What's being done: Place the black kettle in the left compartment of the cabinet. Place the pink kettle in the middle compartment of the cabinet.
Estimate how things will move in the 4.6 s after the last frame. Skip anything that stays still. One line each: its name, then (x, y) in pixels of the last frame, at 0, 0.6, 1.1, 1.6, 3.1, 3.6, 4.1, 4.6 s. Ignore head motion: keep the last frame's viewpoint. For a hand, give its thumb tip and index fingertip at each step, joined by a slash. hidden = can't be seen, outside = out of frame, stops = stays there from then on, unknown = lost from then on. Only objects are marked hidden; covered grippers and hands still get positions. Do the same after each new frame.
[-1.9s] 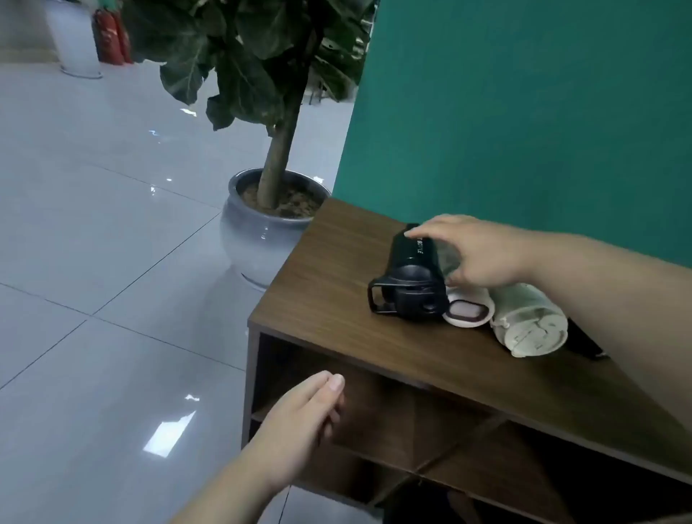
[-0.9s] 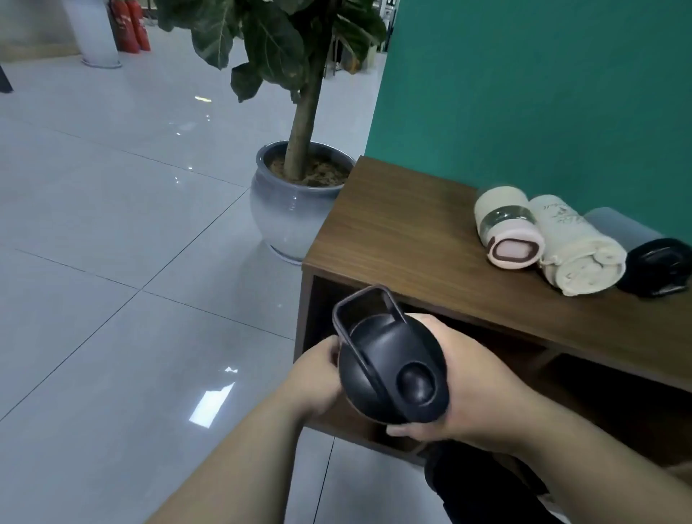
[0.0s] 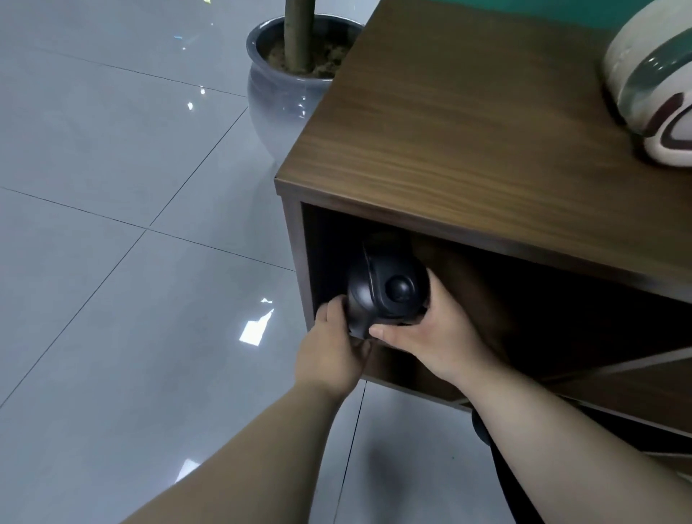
pink-lidded glass bottle with cream sleeve: (654, 81) (654, 81) (654, 81) (654, 81) hidden (512, 385) (500, 321) (499, 318)
left hand: (370, 331)/(347, 303) (366, 331)/(353, 295) (368, 330)/(349, 292) (374, 359)/(357, 342) (640, 501)/(560, 336) (517, 459)/(487, 359) (513, 372)/(472, 327) (480, 356)/(456, 314)
right hand: (370, 337)/(389, 276) (367, 328)/(407, 276) (369, 331)/(412, 284) (415, 369)/(452, 310) unknown

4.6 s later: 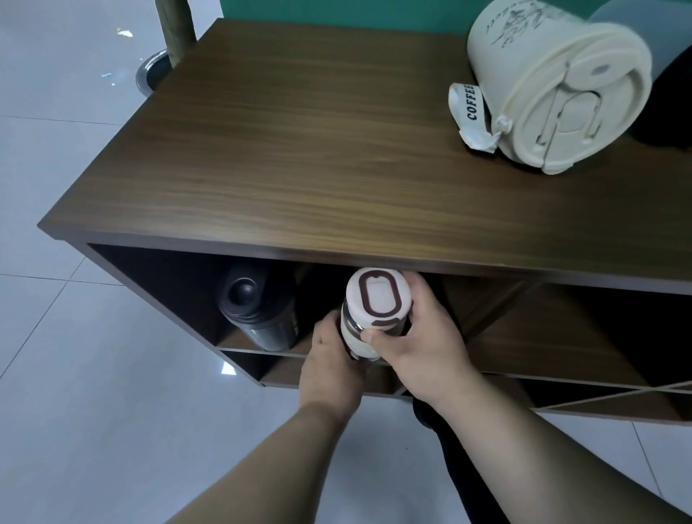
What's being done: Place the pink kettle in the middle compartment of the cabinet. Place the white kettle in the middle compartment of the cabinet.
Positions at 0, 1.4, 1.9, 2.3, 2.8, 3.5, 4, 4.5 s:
white coffee tumbler with strap: (557, 81) (557, 81) (557, 81) (549, 50) outside (595, 353) (549, 330) (551, 326)
left hand: (372, 350)/(348, 314) (399, 406)/(388, 368) (479, 357)/(467, 316) (486, 352)/(482, 320) (505, 509)/(498, 338) (583, 419)/(557, 359) (512, 367)/(491, 336) (498, 370)/(474, 317)
right hand: (365, 337)/(376, 288) (457, 409)/(440, 371) (488, 136)/(680, 20) (523, 96)/outside unknown

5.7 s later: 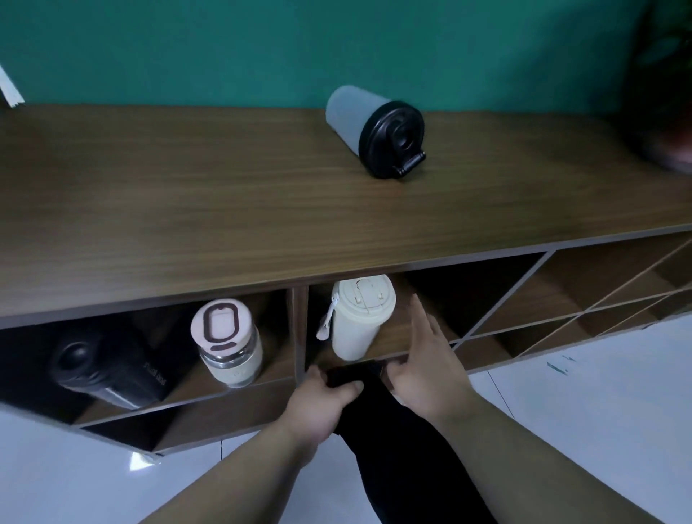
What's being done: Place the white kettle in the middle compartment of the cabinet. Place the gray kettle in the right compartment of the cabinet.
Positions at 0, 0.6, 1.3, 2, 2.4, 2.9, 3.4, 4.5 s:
gray translucent shaker with black lid: (374, 131) (374, 131) (378, 175) (447, 341) (420, 310) stops
left hand: (360, 389)/(344, 369) (364, 305)/(368, 291) (350, 324)/(366, 312) (466, 395)/(444, 334) (433, 334)/(422, 309) (425, 343)/(390, 315) (423, 344)/(394, 315) (428, 338)/(400, 311)
right hand: (396, 360)/(411, 289) (385, 154)/(454, 125) (388, 155)/(426, 152) (459, 363)/(462, 269) (425, 326)/(432, 264) (427, 313)/(426, 272) (429, 312)/(436, 267) (425, 318)/(434, 272)

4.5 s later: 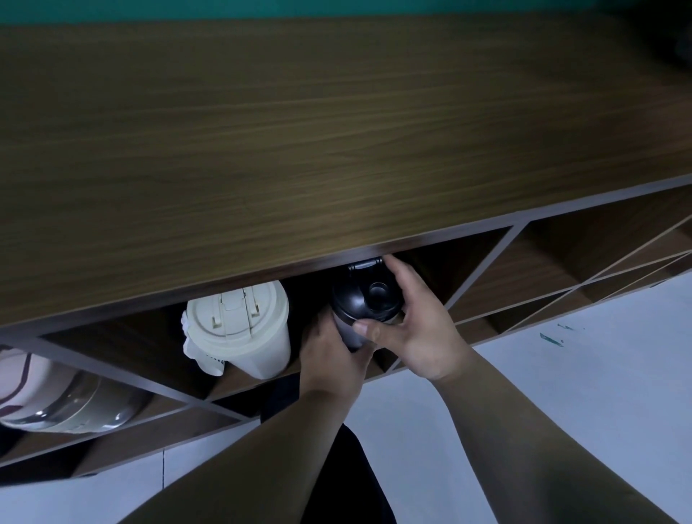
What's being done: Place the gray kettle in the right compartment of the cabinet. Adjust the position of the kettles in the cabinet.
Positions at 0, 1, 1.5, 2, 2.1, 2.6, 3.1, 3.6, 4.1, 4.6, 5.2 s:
pink-lidded glass bottle with cream sleeve: (56, 394) (56, 394) (56, 394) (56, 394) (56, 394) (56, 394) (50, 377) (38, 384) (31, 385) stops
white coffee tumbler with strap: (241, 328) (237, 327) (250, 325) (257, 322) (256, 325) (268, 328) stops
gray translucent shaker with black lid: (365, 303) (386, 302) stops
left hand: (374, 339)/(339, 305) (269, 372)/(228, 324) (268, 363)/(242, 318) (268, 361)/(244, 326) (268, 364)/(242, 334) (139, 505)/(161, 463) (34, 445)/(16, 374) (16, 447)/(40, 381) (11, 447)/(32, 391) (33, 448)/(29, 417) outside
right hand: (353, 324)/(374, 255) (183, 355)/(233, 296) (193, 349)/(239, 293) (192, 361)/(238, 291) (194, 375)/(242, 280) outside outside/(9, 336) outside/(1, 346) outside outside outside

